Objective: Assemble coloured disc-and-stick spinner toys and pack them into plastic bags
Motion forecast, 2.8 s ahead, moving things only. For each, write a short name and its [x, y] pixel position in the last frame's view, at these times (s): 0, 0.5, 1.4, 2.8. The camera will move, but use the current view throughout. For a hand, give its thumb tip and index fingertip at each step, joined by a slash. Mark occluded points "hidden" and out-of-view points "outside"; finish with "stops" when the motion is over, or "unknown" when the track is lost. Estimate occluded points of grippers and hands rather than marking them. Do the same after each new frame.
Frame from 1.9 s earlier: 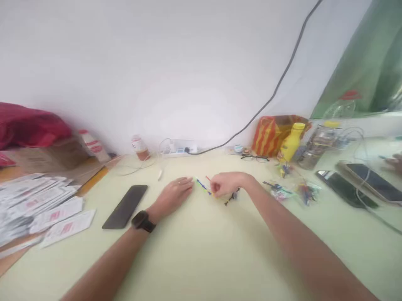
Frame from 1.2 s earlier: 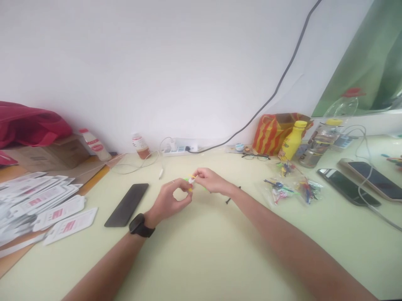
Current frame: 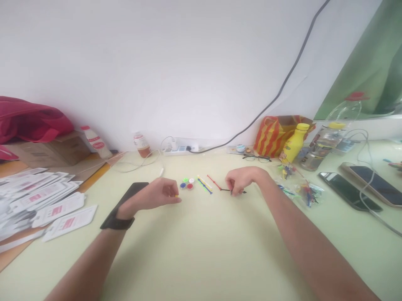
black arrow stick: [232, 191] [218, 176] [196, 178] hidden
red arrow stick: [214, 182] [214, 182] hidden [197, 189]
green arrow stick: [205, 186] [205, 186] hidden [195, 186]
left hand: [179, 201]/[174, 200] [183, 195]/[184, 190] [195, 193]/[192, 195] [194, 196]/[194, 174]
right hand: [236, 198]/[234, 192] [220, 186]/[217, 182] [195, 185]/[194, 184] [202, 185]/[198, 182]

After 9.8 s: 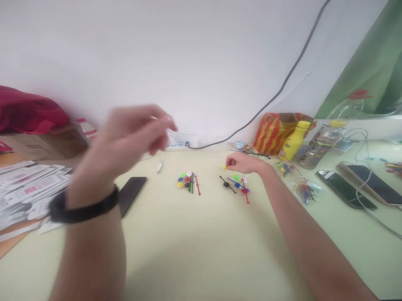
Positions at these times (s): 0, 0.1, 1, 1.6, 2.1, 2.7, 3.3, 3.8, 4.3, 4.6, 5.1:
yellow disc: [225, 167] [225, 166] [212, 159] [209, 161] [203, 172] stops
yellow arrow stick: [226, 166] [226, 165] [213, 162] [211, 160] [218, 177] stops
black disc: [226, 184] [226, 184] [226, 184] [226, 184] [226, 184] [224, 183] [221, 167] [215, 160] [213, 162] [212, 167] [210, 172]
black arrow stick: [227, 185] [227, 185] [227, 185] [227, 185] [227, 185] [228, 186] [223, 167] [217, 161] [215, 164] [218, 160] [223, 178]
right hand: [230, 171]/[228, 169] [230, 169]/[230, 168] [214, 162]/[212, 158] [213, 167]/[209, 165] [212, 176]/[215, 173] [223, 188]/[231, 179] [219, 170]/[225, 171] [215, 161]/[218, 163] [215, 164]/[216, 165] [217, 166]/[217, 167] [237, 180]/[235, 178]

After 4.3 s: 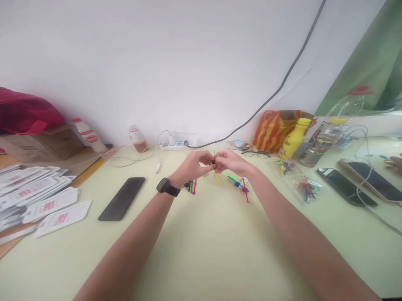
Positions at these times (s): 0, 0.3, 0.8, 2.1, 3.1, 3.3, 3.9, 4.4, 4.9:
black disc: [213, 161] [212, 166] [209, 172] stops
black arrow stick: [215, 163] [217, 159] [224, 178] stops
green disc: [230, 178] [230, 178] [230, 178] [215, 158] hidden hidden [203, 177] stops
green arrow stick: [233, 179] [233, 179] [234, 179] [217, 158] [221, 178] stops
blue disc: [237, 184] [237, 184] [237, 184] [237, 184] [237, 184] [237, 183] [217, 156] [212, 171] [209, 178]
blue arrow stick: [238, 184] [238, 184] [238, 184] [238, 184] [236, 183] [236, 182] [218, 159] [218, 159] [219, 177]
left hand: [215, 166]/[216, 164] [216, 169]/[211, 171] [212, 174]/[213, 173] [217, 163]/[217, 158] [203, 182]/[205, 172] [206, 181]/[207, 173] [221, 161]/[221, 156] [216, 176]/[212, 173] [212, 184]/[216, 176]
right hand: [214, 163]/[215, 164] [216, 165]/[217, 166] [237, 179]/[235, 177] [218, 159]/[217, 161] [241, 188]/[238, 183] [239, 188]/[237, 183] [218, 158]/[219, 158] [216, 165]/[217, 164] [245, 189]/[241, 185]

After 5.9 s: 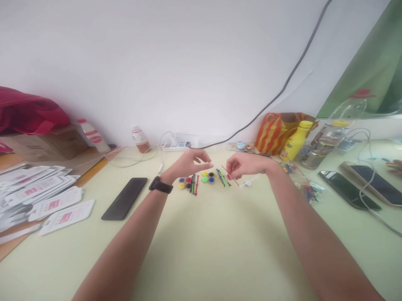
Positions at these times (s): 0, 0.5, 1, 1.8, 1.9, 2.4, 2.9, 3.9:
green arrow stick: [223, 178] [223, 178] [223, 178] [223, 178] [223, 178] [223, 178] [223, 182] [218, 187]
red disc: [230, 176] [214, 160] [210, 185] [204, 185] stops
red arrow stick: [231, 176] [215, 160] [221, 181] [218, 183] [218, 183] [218, 183] [218, 184] [215, 189]
white disc: [248, 182] [248, 182] [248, 182] [224, 162] [221, 161] [214, 182] [213, 183] [211, 185]
white arrow stick: [248, 181] [248, 181] [248, 181] [226, 160] [223, 156] [230, 168] [227, 174] [219, 186]
left hand: [213, 167]/[210, 166] [218, 169]/[216, 166] [212, 194]/[210, 190] [225, 169]/[224, 161] [226, 166]/[226, 161] [217, 187]/[218, 184] [214, 190]/[218, 182] [196, 176]/[190, 176]
right hand: [231, 181]/[231, 178] [216, 166]/[216, 164] [219, 179]/[218, 174] [227, 167]/[227, 163] [221, 163]/[223, 160] [229, 174]/[229, 172] [218, 182]/[221, 174] [216, 185]/[218, 183]

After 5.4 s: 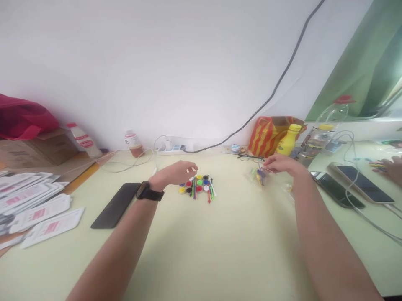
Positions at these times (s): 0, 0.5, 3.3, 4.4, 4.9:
clear plastic bag: [259, 175] [245, 168] hidden hidden hidden
green spinner toy: hidden hidden [227, 191] [228, 183] [225, 169]
left hand: [197, 172]/[198, 173] [206, 172]/[206, 172] unknown
right hand: [267, 167]/[268, 168] [248, 158]/[251, 160] [243, 141]/[240, 133] [230, 188]/[228, 186] [227, 172]/[229, 170]

